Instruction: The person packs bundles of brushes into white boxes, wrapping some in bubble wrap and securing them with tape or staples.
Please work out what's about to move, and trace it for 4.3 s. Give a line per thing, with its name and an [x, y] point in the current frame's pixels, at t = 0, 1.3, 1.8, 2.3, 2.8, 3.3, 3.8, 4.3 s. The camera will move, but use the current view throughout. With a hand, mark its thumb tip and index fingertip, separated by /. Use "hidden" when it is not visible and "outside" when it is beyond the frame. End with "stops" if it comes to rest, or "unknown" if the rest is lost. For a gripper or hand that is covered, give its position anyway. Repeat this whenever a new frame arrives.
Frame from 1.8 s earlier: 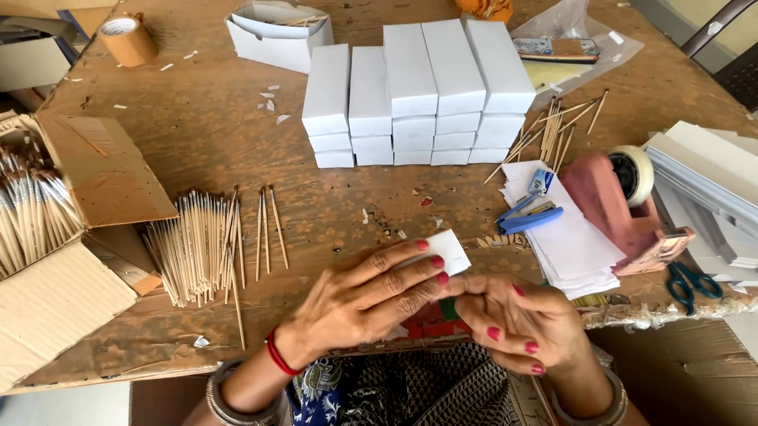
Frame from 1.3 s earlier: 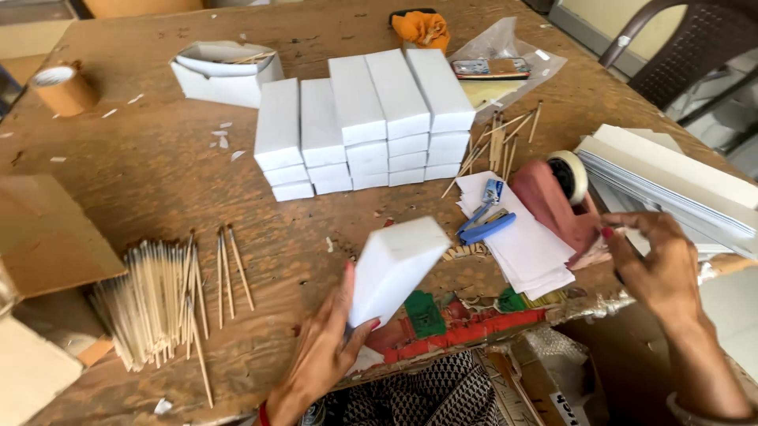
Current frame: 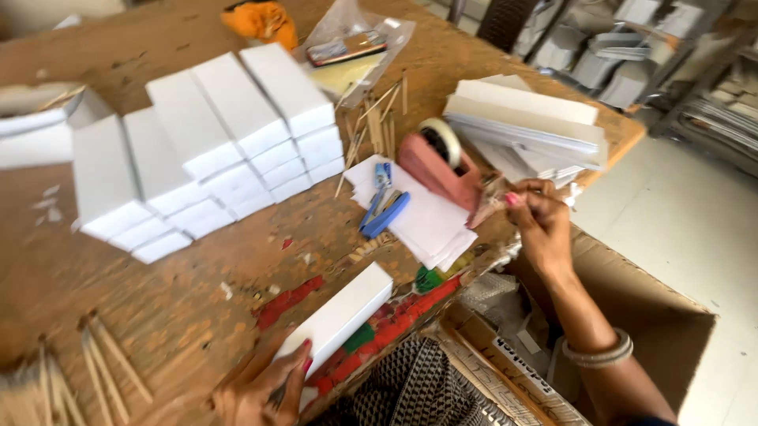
closed white box: [335, 319] [337, 318] [340, 320] [328, 317] [254, 340] [262, 336] [256, 333] [295, 374]
left hand: [300, 357]/[305, 342] [301, 363]/[300, 351] [306, 381]/[320, 336] [283, 383]/[237, 327] [262, 346]/[252, 332] [240, 328]/[231, 299] [260, 351]/[242, 322] [310, 407]/[275, 405]
right hand: [505, 205]/[495, 210] [372, 316]/[334, 343] [378, 314]/[338, 355] [402, 301]/[399, 260] [508, 186]/[505, 174] [499, 178]/[494, 177] [509, 199]/[507, 200] [400, 341]/[342, 391]

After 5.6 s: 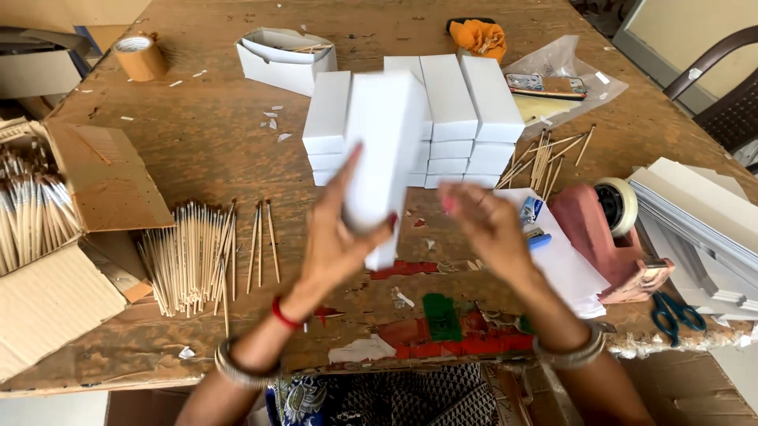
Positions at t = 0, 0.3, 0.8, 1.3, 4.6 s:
closed white box: [383, 160] [329, 51] [373, 94] [374, 106] [374, 106]
left hand: [389, 224]/[354, 148] [357, 91]/[317, 39] [376, 90]/[372, 75] [334, 134]/[340, 114] [391, 302]/[402, 283]
right hand: [452, 205]/[453, 180] [494, 100]/[506, 80] [484, 101]/[498, 79] [475, 159]/[468, 135] unknown

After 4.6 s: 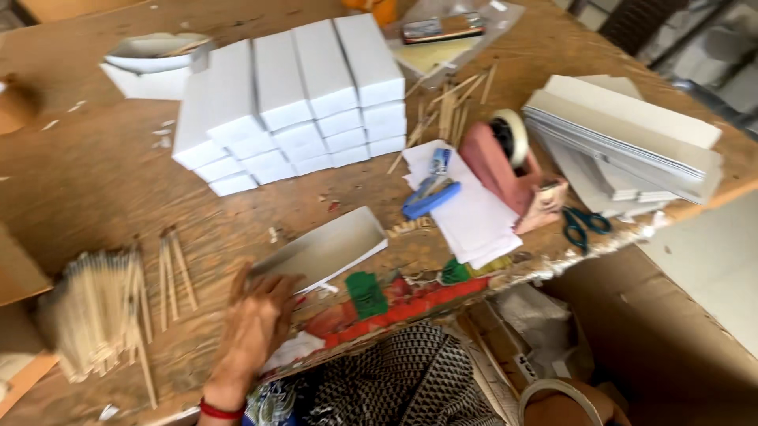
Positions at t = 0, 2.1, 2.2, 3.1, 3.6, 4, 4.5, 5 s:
open white box tray: [322, 252] [326, 268] stops
bubble wrap sheet: hidden [543, 317] [545, 344] [367, 327] [358, 301] [349, 288] [354, 301] [351, 296]
left hand: [292, 299]/[299, 277] [456, 331]/[460, 309] [466, 341]/[469, 307] [291, 321]/[270, 316] [294, 318]/[299, 304] [278, 296]/[282, 284] [291, 291]/[296, 288] [308, 286]/[311, 282]

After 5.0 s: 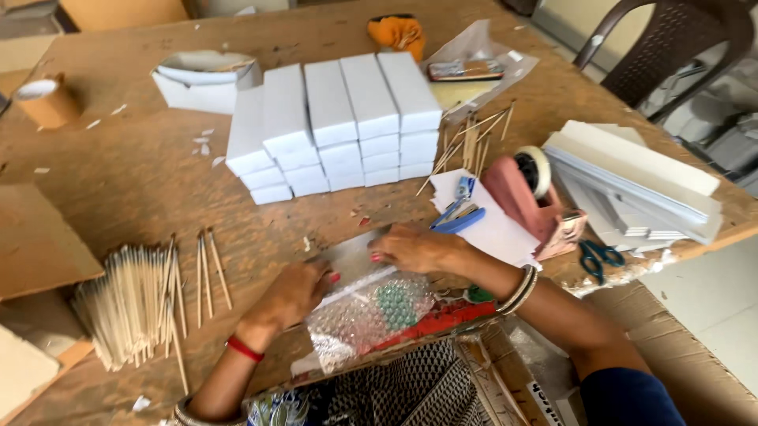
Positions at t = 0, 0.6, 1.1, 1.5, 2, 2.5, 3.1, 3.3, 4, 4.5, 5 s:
bubble wrap sheet: [365, 296] [340, 256] [346, 270] [346, 270] [346, 270] [346, 270] hidden hidden hidden hidden hidden
white paper sheet: [497, 231] [497, 231] [497, 231] [497, 231] [500, 250] [397, 199] [335, 256] stops
bunch of wooden brushes: [154, 298] [154, 298] [154, 298] [154, 298] [154, 298] [154, 298] [154, 298] [154, 298] [154, 298] [163, 257] [141, 244]
left hand: [322, 283]/[325, 280] [305, 282]/[310, 268] [409, 304]/[413, 294] [453, 294]/[456, 289] [477, 263]/[490, 243] [372, 222]/[382, 208] [290, 279]/[310, 275] [302, 286]/[308, 280] [205, 245]/[207, 277] [213, 258]/[135, 262] [142, 272]/[112, 267]
right hand: [380, 251]/[388, 256] [395, 254]/[372, 240] unknown

